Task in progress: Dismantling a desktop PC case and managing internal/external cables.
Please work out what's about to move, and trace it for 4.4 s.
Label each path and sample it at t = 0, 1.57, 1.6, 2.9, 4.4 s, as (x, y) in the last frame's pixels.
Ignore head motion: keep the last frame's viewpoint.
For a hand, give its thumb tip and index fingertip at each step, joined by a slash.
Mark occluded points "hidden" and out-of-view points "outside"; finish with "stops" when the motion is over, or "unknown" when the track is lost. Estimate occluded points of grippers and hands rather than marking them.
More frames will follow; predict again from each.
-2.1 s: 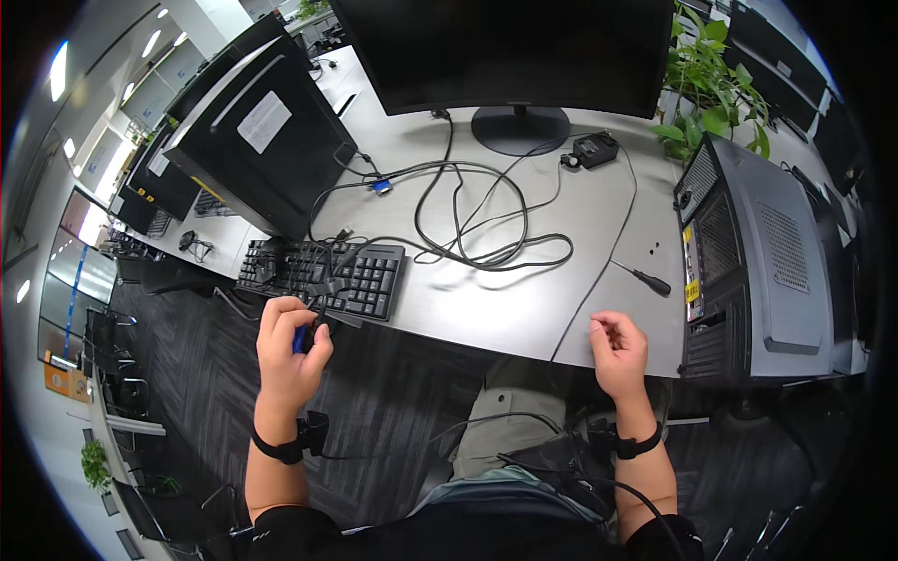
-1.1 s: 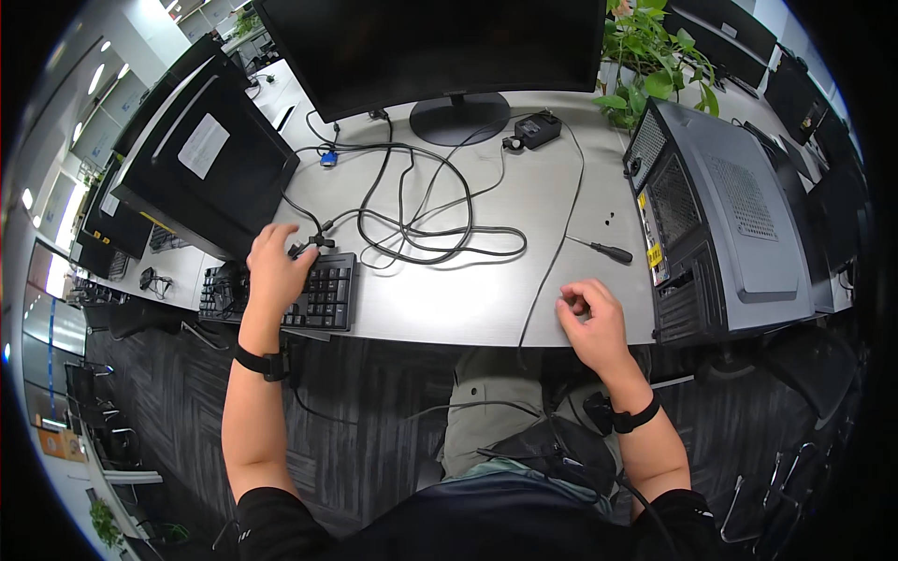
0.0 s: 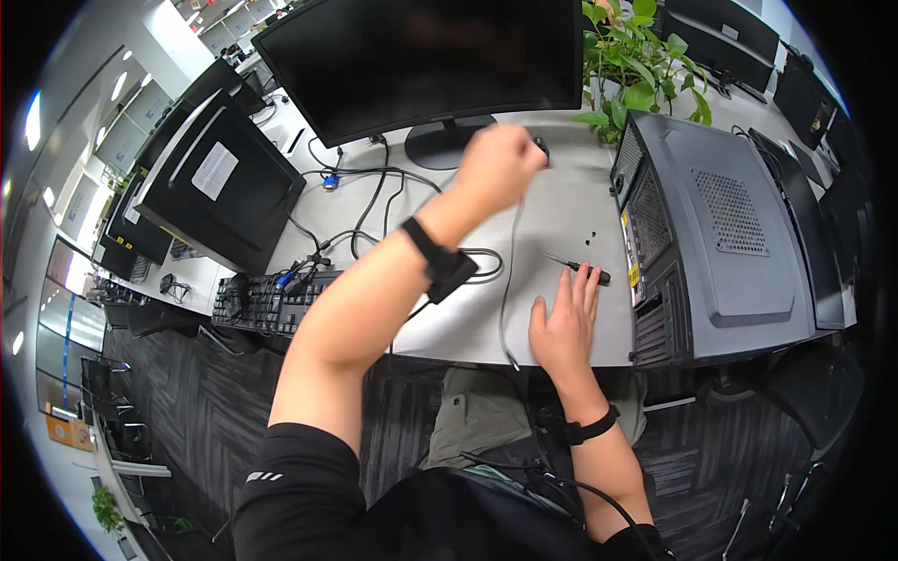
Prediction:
black power adapter with thin cord: (540, 149) (504, 165) (504, 163) (513, 143) hidden
left hand: (533, 152)/(524, 156) (482, 431)/(489, 415) (481, 429)/(489, 414) (491, 388)/(506, 374) (438, 414)/(454, 400)
right hand: (542, 302)/(570, 270) (514, 189)/(515, 185) (511, 193)/(509, 187) (559, 157)/(555, 149) outside

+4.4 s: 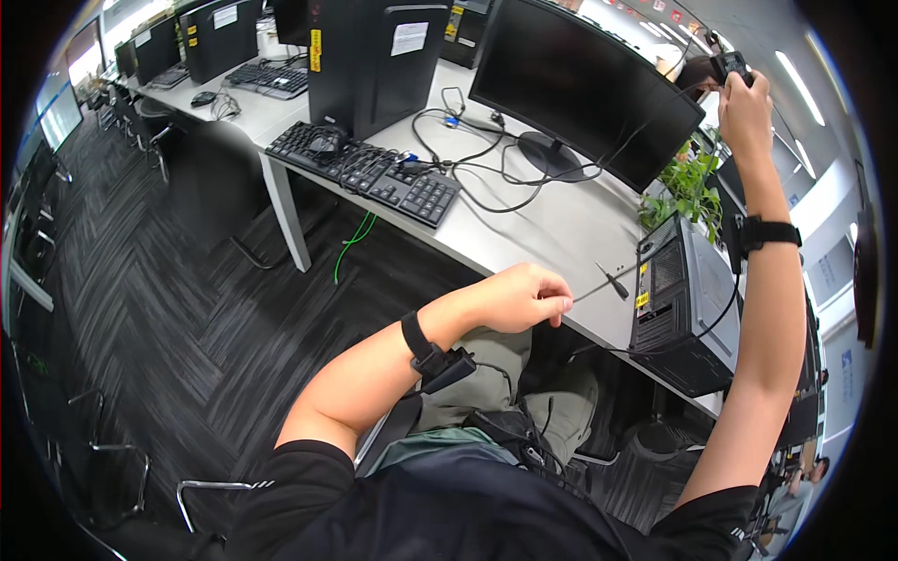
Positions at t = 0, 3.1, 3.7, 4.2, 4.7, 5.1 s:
black power adapter with thin cord: (731, 69) (767, 206) (760, 211) (364, 267) (336, 275) (334, 298)
right hand: (727, 85)/(731, 79) (755, 212)/(772, 203) (732, 201)/(746, 198) (384, 286)/(375, 240) (351, 292)/(336, 248) (355, 316)/(336, 275)

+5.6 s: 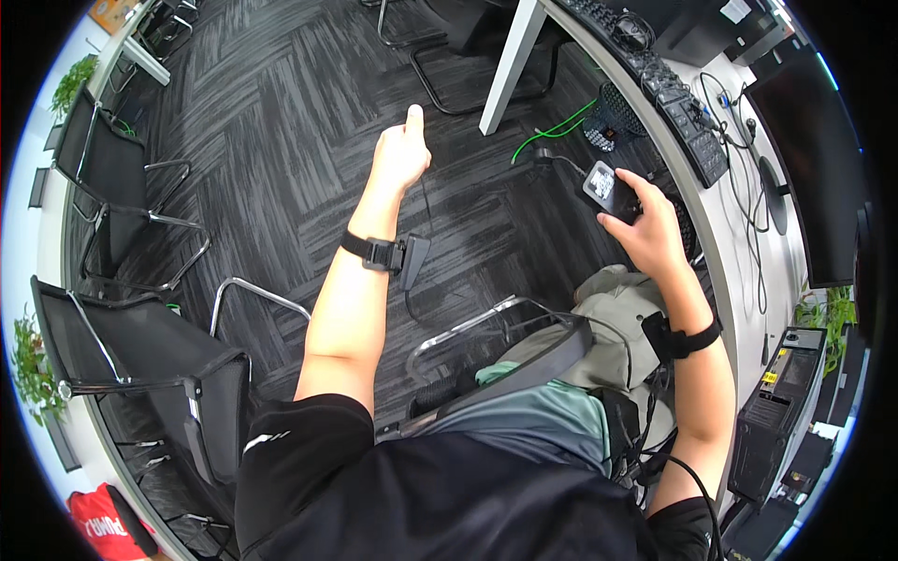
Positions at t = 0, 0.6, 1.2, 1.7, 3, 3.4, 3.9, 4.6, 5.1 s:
black power adapter with thin cord: (612, 191) (640, 184) (639, 185) (642, 177) (574, 142) (573, 165) (561, 171) (577, 209) (551, 149)
left hand: (422, 128)/(424, 141) (336, 151)/(335, 144) (377, 173)/(380, 163) (540, 219)/(546, 220) (550, 145)/(587, 156) (551, 154)/(579, 164) (536, 154)/(546, 154) (574, 221)/(566, 177) (473, 130)/(538, 123)
right hand: (609, 218)/(622, 171) (638, 206)/(658, 170) (635, 203)/(653, 172) (660, 181)/(616, 167) (560, 184)/(595, 141) (592, 227)/(593, 191) (597, 229)/(593, 202) (580, 276)/(595, 257) (585, 212)/(564, 213)

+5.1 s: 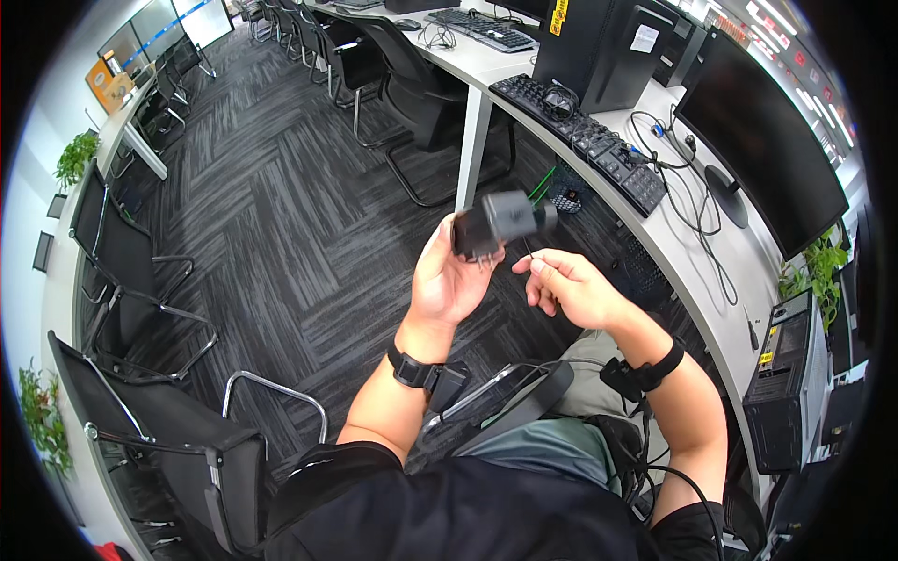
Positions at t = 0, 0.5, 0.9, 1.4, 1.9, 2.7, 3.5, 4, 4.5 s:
black power adapter with thin cord: (494, 224) (536, 336) (529, 241) (527, 240) (512, 210) (512, 297) (615, 157) (601, 125) (603, 120)
left hand: (433, 223)/(478, 208) (501, 337)/(521, 306) (511, 273)/(510, 243) (508, 266)/(507, 240) (492, 242)/(494, 219) (463, 285)/(511, 250) (610, 185)/(621, 158) (603, 141)/(603, 125) (611, 134)/(607, 120)
right hand: (531, 267)/(517, 272) (562, 267)/(578, 276) (542, 284)/(552, 286) (544, 283)/(548, 280) (535, 296)/(537, 303) (549, 266)/(558, 278) (619, 170)/(612, 178) (604, 132)/(609, 143) (708, 257)/(709, 251)

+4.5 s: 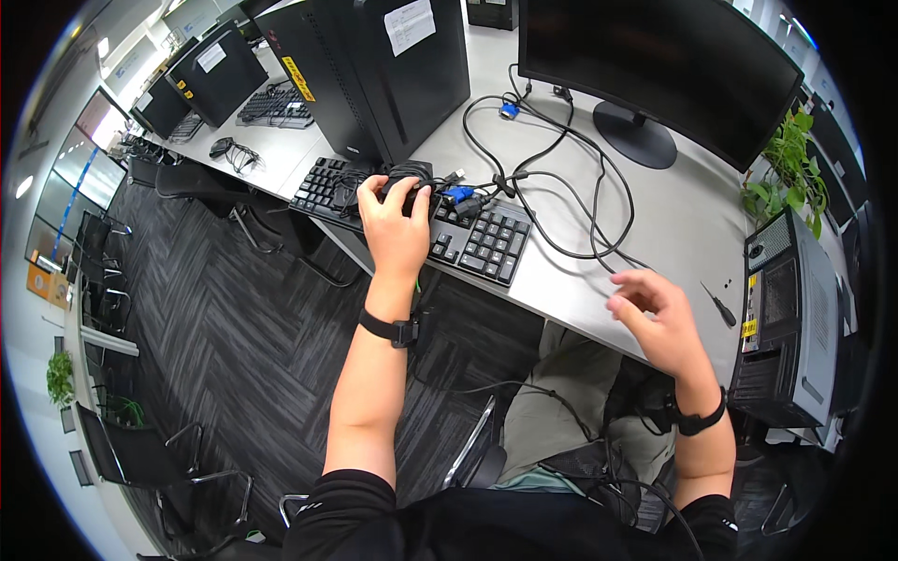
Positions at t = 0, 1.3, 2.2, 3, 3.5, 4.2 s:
bunch of black cables (blue-plug VGA and power cord): (568, 199) (605, 219) (638, 286) (612, 283) (617, 280) (524, 248)
left hand: (426, 192)/(413, 177) (499, 200)/(482, 191) (527, 323)/(517, 305) (546, 330)/(543, 332) (599, 330)/(585, 337) (417, 279)/(423, 281)
right hand: (611, 304)/(615, 285) (705, 319)/(693, 312) (685, 321)/(682, 320) (654, 344)/(656, 337) (607, 372)/(602, 358) (644, 302)/(713, 240)

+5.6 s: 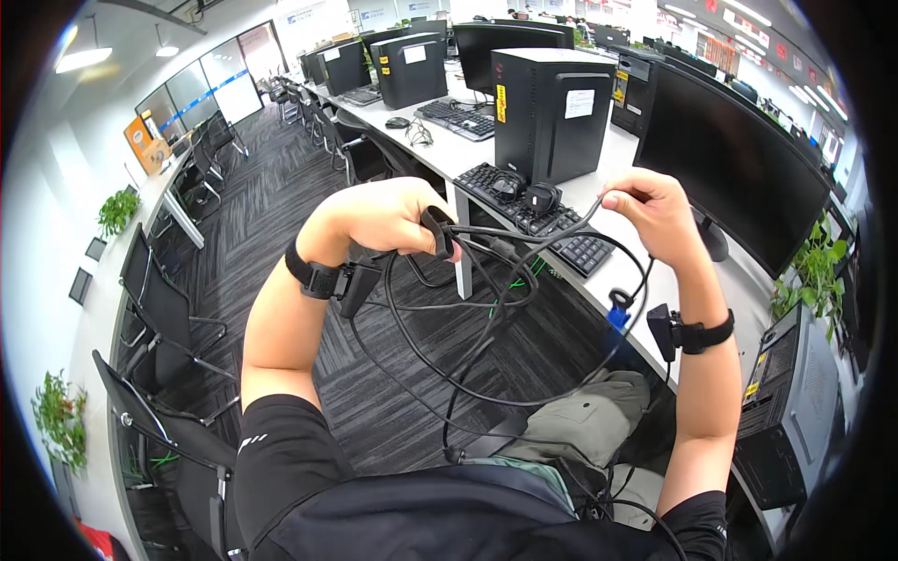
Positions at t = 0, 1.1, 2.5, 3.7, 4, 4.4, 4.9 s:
bunch of black cables (blue-plug VGA and power cord): (491, 302) (423, 138) (374, 249) (453, 263) (444, 262) (409, 250) (438, 310)
left hand: (432, 248)/(448, 250) (315, 124)/(346, 141) (269, 258)/(296, 282) (443, 265)/(451, 268) (427, 265)/(432, 278) (390, 254)/(394, 266) (431, 317)/(425, 310)
right hand: (602, 198)/(602, 197) (635, 244)/(630, 252) (480, 328)/(493, 321) (462, 330)/(451, 337) (455, 324)/(458, 319) (473, 345)/(479, 337) (498, 324)/(489, 317)

